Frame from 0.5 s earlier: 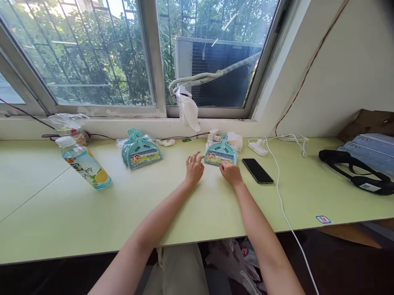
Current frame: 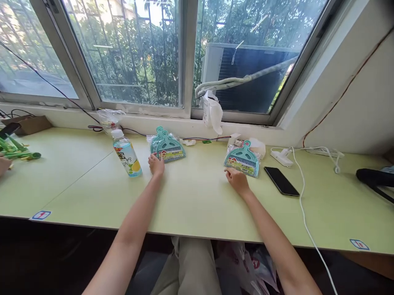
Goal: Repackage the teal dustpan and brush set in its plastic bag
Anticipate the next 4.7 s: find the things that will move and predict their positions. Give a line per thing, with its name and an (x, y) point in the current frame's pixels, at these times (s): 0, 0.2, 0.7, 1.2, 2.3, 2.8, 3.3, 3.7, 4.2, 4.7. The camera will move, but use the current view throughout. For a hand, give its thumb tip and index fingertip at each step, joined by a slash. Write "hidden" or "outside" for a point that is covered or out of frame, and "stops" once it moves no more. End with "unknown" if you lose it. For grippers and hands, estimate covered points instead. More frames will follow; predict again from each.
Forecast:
teal dustpan: (169, 147) (170, 151) (186, 160) (195, 161) (199, 159) (198, 163) (206, 161) (202, 159) (191, 156) (191, 157)
teal hand brush with blue bristles: (169, 147) (170, 149) (186, 159) (195, 160) (199, 158) (198, 162) (206, 161) (202, 158) (192, 157) (192, 158)
yellow-green printed label card: (172, 154) (173, 157) (188, 165) (198, 167) (204, 166) (203, 169) (212, 164) (210, 162) (214, 167) (219, 173)
clear plastic bag: (170, 149) (171, 152) (185, 162) (193, 165) (197, 164) (186, 159) (169, 155) (160, 156) stops
left hand: (161, 158)/(155, 154) (160, 155)/(158, 156) (178, 160)/(173, 157) (187, 164)/(187, 158) (188, 164)/(190, 156) (176, 156)/(179, 154) (163, 156)/(153, 148) (189, 157)/(189, 157) (178, 152)/(178, 150) (180, 152)/(180, 150)
right hand: (228, 173)/(224, 172) (207, 174)/(203, 175) (205, 170)/(199, 166) (203, 169)/(203, 171) (209, 166)/(214, 164) (207, 168)/(210, 164) (216, 166)/(220, 163) (214, 164)/(216, 160) (216, 165)/(218, 164) (219, 166)/(221, 165)

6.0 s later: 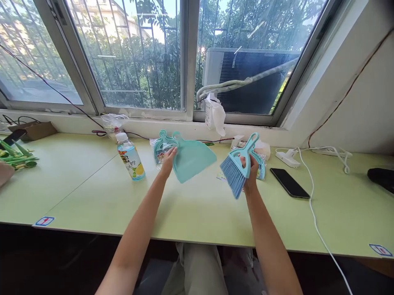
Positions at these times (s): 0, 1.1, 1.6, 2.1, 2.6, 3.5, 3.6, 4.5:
teal dustpan: (191, 159) (191, 190) (190, 190) (188, 186) (196, 184) (214, 193) stops
teal hand brush with blue bristles: (239, 166) (224, 190) (224, 189) (224, 190) (223, 177) (214, 193) stops
left hand: (178, 148)/(179, 149) (182, 162)/(181, 169) (192, 173)/(188, 174) (187, 172)/(184, 173) (186, 172)/(184, 174) (196, 170)/(196, 169) (197, 173)/(198, 171) (197, 178)/(201, 180)
right hand: (240, 157)/(239, 158) (228, 170)/(228, 172) (225, 175)/(225, 175) (227, 180)/(224, 178) (228, 164)/(225, 161) (207, 180)/(211, 181) (206, 183)/(210, 183) (206, 184)/(209, 184)

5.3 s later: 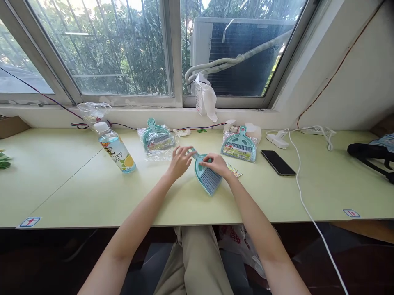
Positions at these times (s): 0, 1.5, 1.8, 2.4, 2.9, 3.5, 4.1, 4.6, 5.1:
teal dustpan: (207, 174) (191, 153) (195, 152) stops
teal hand brush with blue bristles: (207, 174) (192, 154) (195, 152) (197, 153) stops
yellow-green printed label card: (234, 171) (213, 157) (205, 155) (202, 160) (203, 156) stops
left hand: (192, 159)/(196, 154) (192, 157)/(181, 145) (196, 158)/(187, 147) (198, 160)/(188, 148) (195, 157)/(189, 147) (196, 163)/(193, 149) (195, 159)/(192, 149) (199, 162)/(191, 151) (198, 162)/(190, 149)
right hand: (200, 163)/(203, 164) (216, 149)/(213, 152) (209, 153)/(211, 153) (206, 156)/(208, 156) (204, 156)/(207, 153) (206, 157)/(209, 152) stops

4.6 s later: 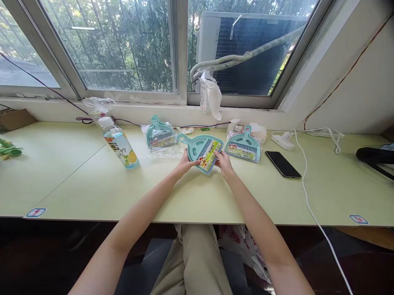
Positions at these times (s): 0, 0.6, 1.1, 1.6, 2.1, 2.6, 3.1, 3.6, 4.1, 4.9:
teal dustpan: (202, 151) (201, 150) (205, 149) (201, 157) (202, 157) (205, 152) (208, 145) (201, 147) (201, 143) (204, 143)
teal hand brush with blue bristles: (202, 150) (201, 149) (205, 148) (201, 156) (202, 156) (205, 152) (208, 144) (200, 146) (201, 142) (204, 143)
yellow-green printed label card: (209, 156) (209, 154) (212, 152) (207, 158) (207, 158) (210, 155) (214, 149) (206, 152) (207, 150) (209, 158)
clear plastic bag: (164, 143) (164, 143) (164, 143) (163, 144) (166, 143) (170, 139) (191, 127) (188, 128) (189, 137) (199, 139)
left hand: (202, 161)/(194, 149) (201, 160)/(193, 147) (181, 147)/(176, 140) (175, 153)/(175, 153) (175, 150)/(178, 149) (177, 148)/(180, 146) (187, 148)/(178, 135) (188, 145)/(184, 138) (195, 149)/(194, 142) (205, 160)/(191, 137)

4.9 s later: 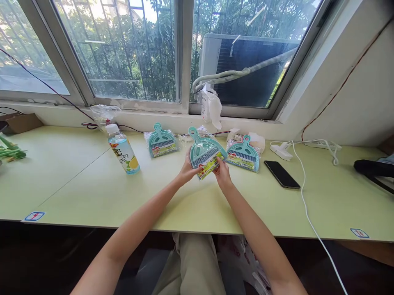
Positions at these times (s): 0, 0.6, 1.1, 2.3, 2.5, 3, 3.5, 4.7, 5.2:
teal dustpan: (205, 152) (208, 153) (205, 150) (211, 150) (212, 151) (214, 150) (208, 152) stops
teal hand brush with blue bristles: (205, 152) (208, 153) (205, 150) (211, 150) (212, 150) (214, 149) (208, 151) stops
yellow-green printed label card: (209, 166) (211, 169) (212, 162) (217, 160) (216, 160) (218, 159) (213, 162) (211, 161) (209, 160)
clear plastic bag: (200, 147) (203, 148) (201, 146) (210, 149) (212, 149) (214, 150) (208, 152) (206, 152) (205, 155)

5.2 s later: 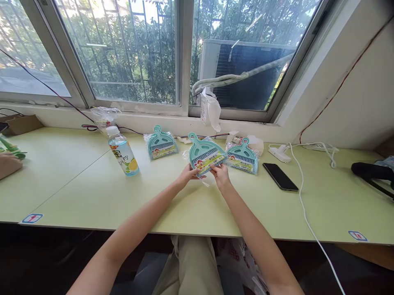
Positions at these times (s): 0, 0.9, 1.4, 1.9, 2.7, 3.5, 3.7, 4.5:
teal dustpan: (204, 154) (189, 153) (191, 159) (193, 158) (198, 156) (207, 153) (205, 152) (201, 151)
teal hand brush with blue bristles: (204, 153) (189, 152) (191, 158) (193, 158) (198, 155) (207, 152) (205, 150) (200, 151)
yellow-green printed label card: (209, 162) (193, 159) (192, 164) (194, 165) (199, 165) (206, 161) (204, 160) (201, 163)
clear plastic bag: (204, 157) (191, 156) (191, 160) (193, 160) (198, 158) (207, 155) (205, 154) (201, 154)
left hand: (203, 168)/(202, 164) (185, 161)/(185, 157) (183, 165)/(184, 164) (185, 166)/(186, 167) (191, 166)/(193, 165) (197, 164)/(196, 158) (192, 160)/(190, 153) (185, 160)/(184, 158)
right hand: (210, 164)/(215, 160) (220, 159)/(218, 157) (207, 166)/(207, 167) (209, 163)/(207, 165) (213, 161)/(215, 156) (218, 162)/(221, 160) (216, 161)/(219, 158) (215, 163)/(215, 158)

